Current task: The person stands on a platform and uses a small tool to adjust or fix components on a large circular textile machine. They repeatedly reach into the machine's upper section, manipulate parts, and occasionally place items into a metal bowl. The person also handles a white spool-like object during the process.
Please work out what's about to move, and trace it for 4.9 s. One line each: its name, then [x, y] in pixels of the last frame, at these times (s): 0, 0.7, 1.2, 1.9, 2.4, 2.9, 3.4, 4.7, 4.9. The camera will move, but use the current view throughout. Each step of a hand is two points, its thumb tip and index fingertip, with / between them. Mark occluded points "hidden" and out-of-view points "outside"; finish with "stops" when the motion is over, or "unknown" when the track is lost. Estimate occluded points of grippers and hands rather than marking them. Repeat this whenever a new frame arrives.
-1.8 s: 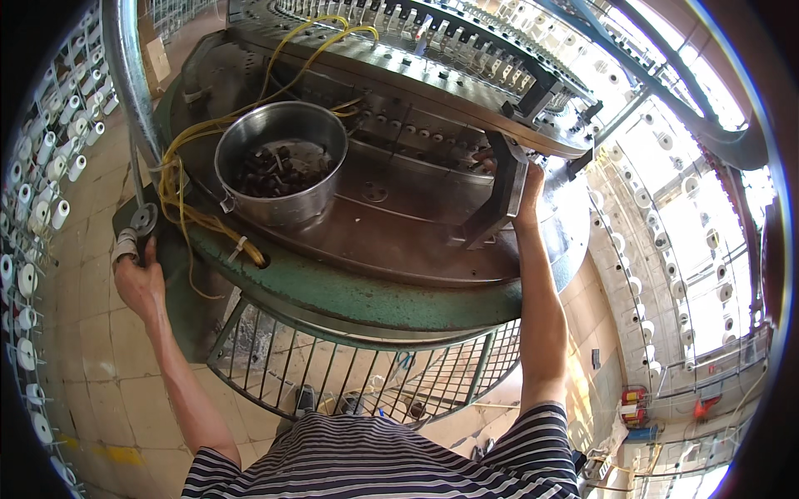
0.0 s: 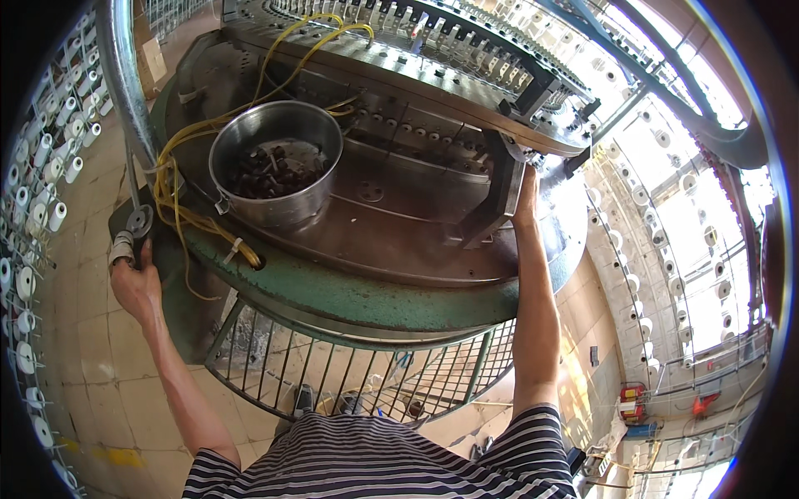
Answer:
round metal pot of bolts: [276, 163] [276, 163] [276, 163] [276, 163] [293, 164] [395, 220] [557, 230] [555, 217] [555, 215]
L-shaped hex key: hidden hidden hidden [546, 187] [325, 216] [426, 332] [567, 265] [506, 175] [426, 148]
left hand: [144, 243]/[129, 242] [144, 242]/[129, 240] [145, 239]/[130, 235] [149, 236]/[130, 234] [156, 260]/[137, 238] [150, 256]/[132, 229] stops
right hand: [491, 168]/[494, 150] [490, 160]/[489, 155] [489, 151]/[493, 142] [525, 193]/[537, 188] [326, 221]/[327, 199] [405, 312]/[417, 310] [564, 267]/[566, 256] [527, 195]/[522, 166] [441, 156]/[435, 139]

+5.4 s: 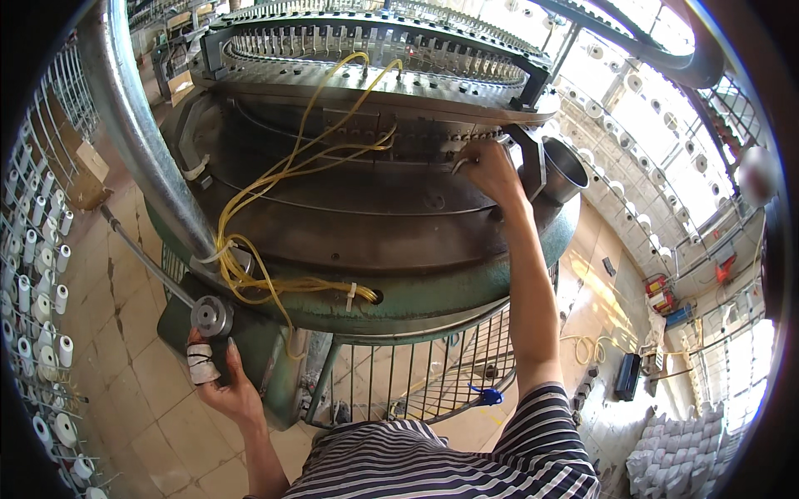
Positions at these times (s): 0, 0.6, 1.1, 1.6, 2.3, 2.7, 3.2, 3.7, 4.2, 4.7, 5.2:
L-shaped hex key: [459, 163] [446, 193] [446, 193] [446, 193] [446, 193] [446, 193] [446, 193] [439, 199] [478, 140] stops
right hand: [454, 170]/[458, 162] [443, 155]/[455, 157] [446, 151]/[457, 154] [447, 154]/[459, 155] [440, 153]/[455, 154] [442, 153]/[454, 155] [444, 153]/[457, 155] [467, 195]/[450, 185] [463, 136]/[456, 132] stops

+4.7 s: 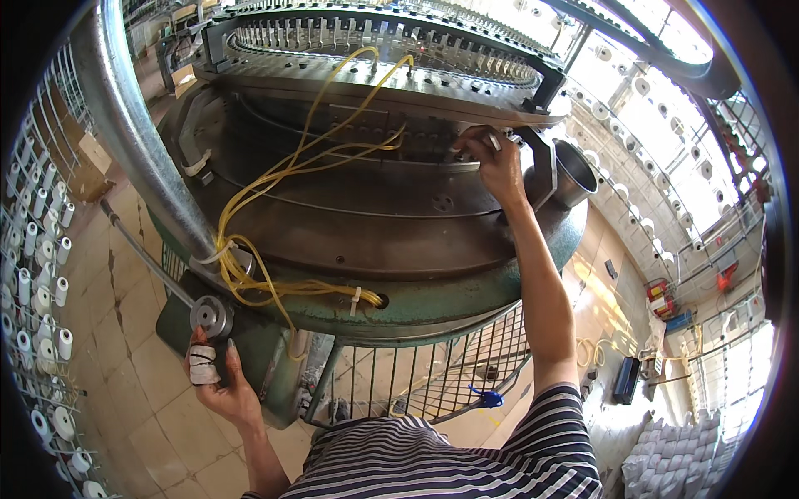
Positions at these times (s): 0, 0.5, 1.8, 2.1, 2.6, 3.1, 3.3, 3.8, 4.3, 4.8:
L-shaped hex key: [493, 141] [488, 142] [478, 134] [460, 145] [489, 141] [484, 143] [464, 141] [474, 146] [471, 147] [465, 144]

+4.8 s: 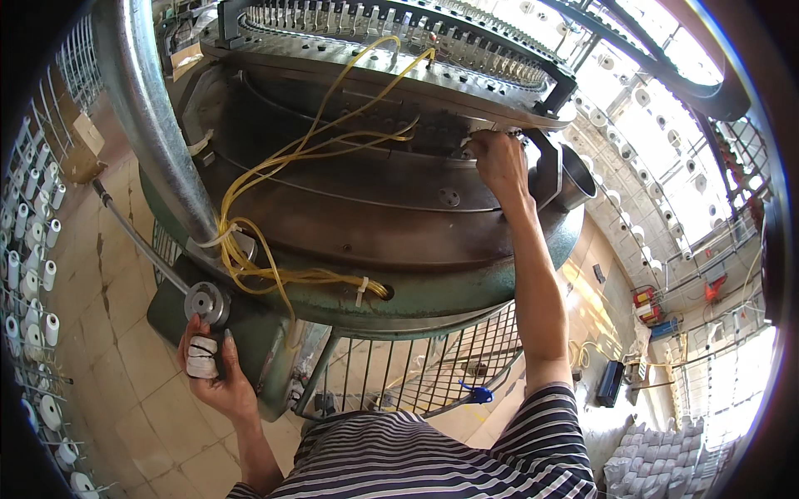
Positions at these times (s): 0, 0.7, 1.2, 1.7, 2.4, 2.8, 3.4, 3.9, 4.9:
L-shaped hex key: [468, 141] [469, 143] [479, 146] [474, 143] [475, 141] [461, 154] [433, 181] stops
right hand: [475, 145]/[473, 140] [480, 147]/[473, 144] [481, 146]/[476, 140] [470, 144]/[473, 139] [469, 144]/[479, 147] [464, 162]/[462, 158] [556, 172]/[562, 168] [558, 159]/[564, 154] [568, 156]/[564, 147]

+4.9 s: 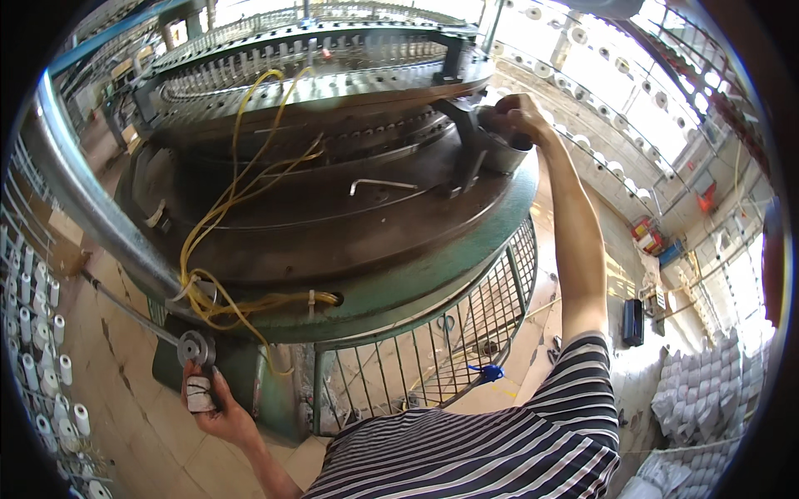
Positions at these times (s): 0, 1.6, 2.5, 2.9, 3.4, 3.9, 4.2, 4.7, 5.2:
right hand: [501, 114]/[495, 107] [347, 157]/[348, 152] [343, 165]/[350, 150] [342, 161]/[346, 149] [345, 160]/[350, 155] [347, 157]/[347, 148] [346, 160]/[351, 150] [345, 157]/[348, 149] [344, 161]/[345, 153]

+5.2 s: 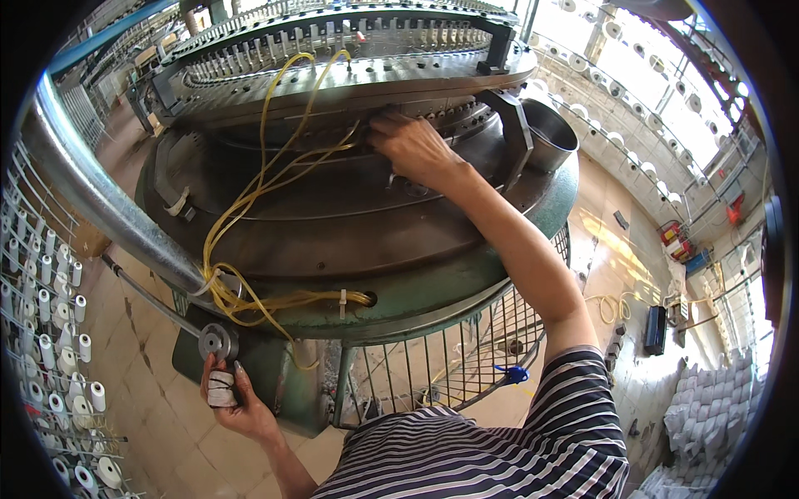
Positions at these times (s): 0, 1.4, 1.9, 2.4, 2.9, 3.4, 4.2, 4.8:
right hand: [380, 151]/[381, 142] [391, 147]/[385, 141] [510, 104]/[509, 95] [540, 139]/[539, 136] [551, 135]/[543, 133] [544, 97]/[535, 84] [326, 156]/[322, 148] [328, 154]/[329, 152]

